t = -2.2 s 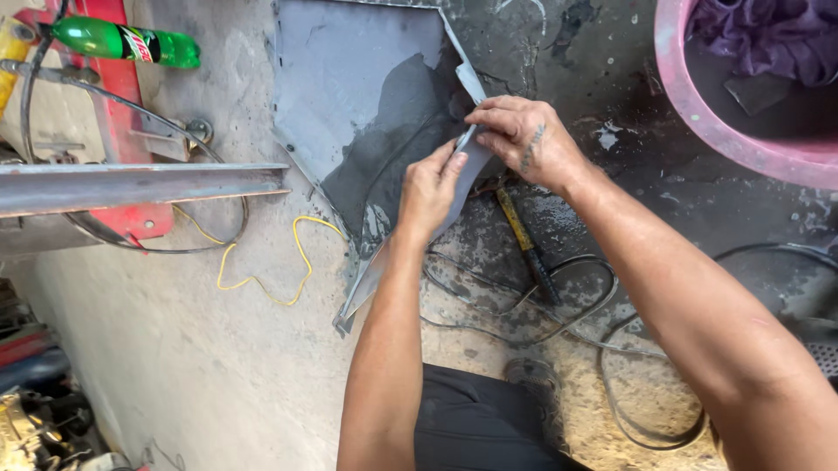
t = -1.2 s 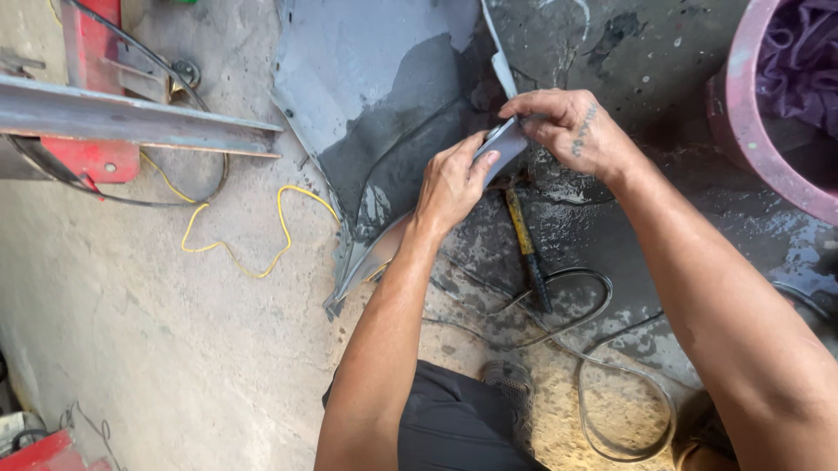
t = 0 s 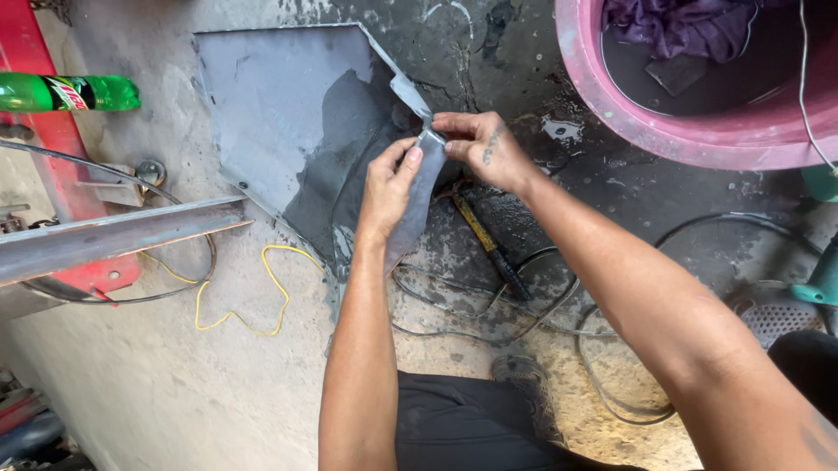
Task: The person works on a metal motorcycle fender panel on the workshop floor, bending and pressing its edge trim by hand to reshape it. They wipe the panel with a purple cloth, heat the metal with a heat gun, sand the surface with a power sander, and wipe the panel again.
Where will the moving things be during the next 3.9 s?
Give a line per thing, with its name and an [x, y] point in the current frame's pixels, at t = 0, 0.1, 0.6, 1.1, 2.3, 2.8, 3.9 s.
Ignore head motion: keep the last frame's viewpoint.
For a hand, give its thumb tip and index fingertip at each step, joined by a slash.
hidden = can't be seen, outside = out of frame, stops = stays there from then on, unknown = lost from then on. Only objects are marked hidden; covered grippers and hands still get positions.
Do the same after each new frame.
grey fender panel: [327, 144] [329, 142] [331, 135] [329, 137] [326, 143] [330, 141] [309, 153]
purple cloth: [681, 26] [681, 26] [681, 26] [681, 26] [681, 26] [681, 26] outside
left hand: [421, 148]/[426, 141] [423, 144]/[432, 143] [437, 140]/[449, 137] [434, 152]/[441, 143] [430, 145]/[417, 127] [431, 141]/[418, 124] [426, 114]/[407, 97]
right hand: [449, 147]/[432, 121] [451, 149]/[439, 123] [449, 134]/[443, 120] [447, 143]/[428, 133] [445, 151]/[426, 126] [461, 155]/[439, 127] outside

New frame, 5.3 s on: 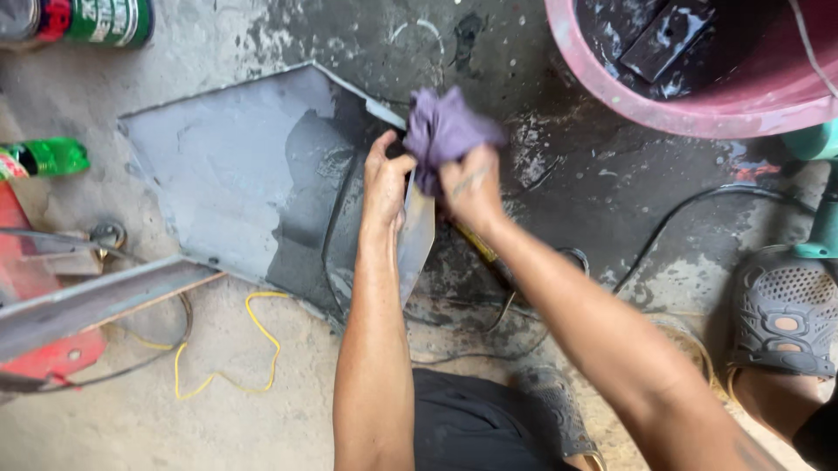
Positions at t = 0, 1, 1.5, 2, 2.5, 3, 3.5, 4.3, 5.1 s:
purple cloth: [445, 131] [428, 186] [423, 187] [425, 149] [427, 142] [422, 150] [391, 103] [351, 176] [394, 160]
left hand: [417, 147]/[396, 124] [407, 146]/[392, 132] [406, 144]/[390, 130] [405, 151]/[393, 128] [408, 141]/[391, 128] [411, 145]/[389, 126] [390, 136]/[392, 113] [339, 164]/[331, 149] [397, 145]/[407, 141]
right hand: [447, 160]/[444, 157] [425, 219]/[429, 176] [423, 223]/[424, 178] [428, 193]/[431, 157] [431, 182]/[433, 146] [439, 188]/[438, 149] [423, 183]/[401, 131] [429, 157]/[438, 109] [399, 177]/[416, 133]

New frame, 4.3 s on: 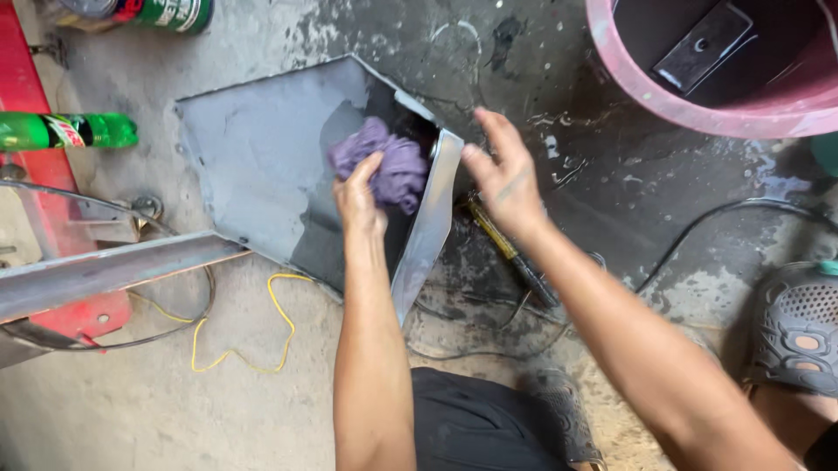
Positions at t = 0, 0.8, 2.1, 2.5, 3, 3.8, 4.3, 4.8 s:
grey fender panel: [314, 177] [320, 168] [325, 169] stops
purple cloth: [382, 164] [424, 152] [447, 157] [440, 145] [492, 125] [458, 167] [457, 168] [462, 176]
left hand: [373, 149]/[366, 135] [429, 136]/[438, 134] [405, 136]/[416, 124] [408, 140]/[422, 136] [421, 152]/[425, 168] [432, 154]/[438, 155] stops
right hand: [461, 145]/[474, 100] [429, 166]/[449, 126] [436, 191]/[442, 148] [443, 167]/[448, 127] [505, 136]/[508, 98] [441, 177]/[457, 139] [447, 180]/[459, 143] [446, 201]/[444, 160]

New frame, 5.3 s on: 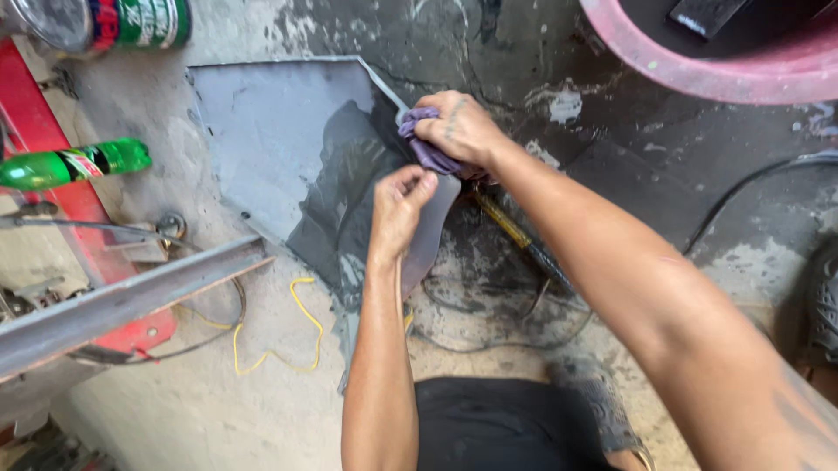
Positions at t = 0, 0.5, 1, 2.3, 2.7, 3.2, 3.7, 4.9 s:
purple cloth: [432, 141] [417, 129] [457, 175] [498, 121] [543, 109] stops
left hand: [435, 173]/[436, 177] [448, 196]/[447, 187] [428, 189]/[429, 175] [409, 186]/[414, 175] [410, 170]/[418, 161] [409, 165]/[422, 168] [411, 165]/[421, 167] [419, 162]/[424, 161]
right hand: [418, 122]/[410, 104] [421, 126]/[412, 99] [449, 163]/[435, 134] [507, 152]/[494, 96] [430, 207]/[428, 175] [429, 194]/[424, 177] [428, 197]/[424, 182] [402, 197]/[435, 194]

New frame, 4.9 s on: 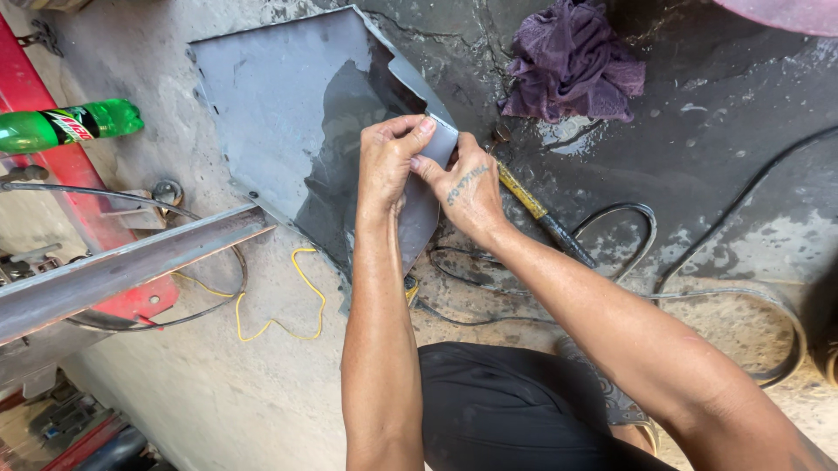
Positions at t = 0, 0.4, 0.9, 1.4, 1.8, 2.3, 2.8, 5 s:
grey fender panel: [325, 133] [325, 144] [319, 157] [338, 170] [339, 161] [353, 126] [355, 117] [182, 223]
left hand: [430, 123]/[434, 122] [430, 116]/[441, 118] [385, 102]/[422, 106] [403, 249]/[396, 195] [389, 198]/[403, 175] [469, 178]/[450, 116] [425, 103]/[421, 50] [251, 251]/[258, 228]
right hand: [411, 161]/[446, 159] [429, 164]/[438, 137] [448, 143]/[441, 91] [435, 105]/[432, 65] [399, 249]/[413, 212] [475, 113]/[481, 59] [451, 119]/[452, 51] [210, 268]/[243, 230]

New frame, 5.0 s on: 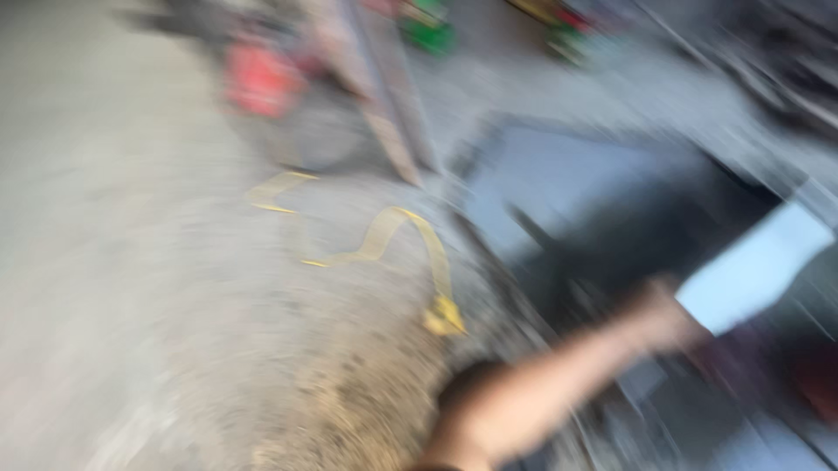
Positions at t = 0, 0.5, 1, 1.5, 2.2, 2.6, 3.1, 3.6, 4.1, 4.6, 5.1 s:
grey fender panel: [642, 242] [749, 316] [711, 301] [694, 313] [686, 324] [687, 328] [684, 328] [681, 328] [687, 332] stops
teal heat gun: hidden outside outside outside [832, 342] [834, 345] [826, 340] outside [811, 338] stops
left hand: [718, 328]/[706, 314] [813, 412]/[803, 369] [814, 425]/[785, 395] outside outside outside outside outside outside outside outside
right hand: outside outside outside outside outside outside outside outside [834, 328]/outside stops

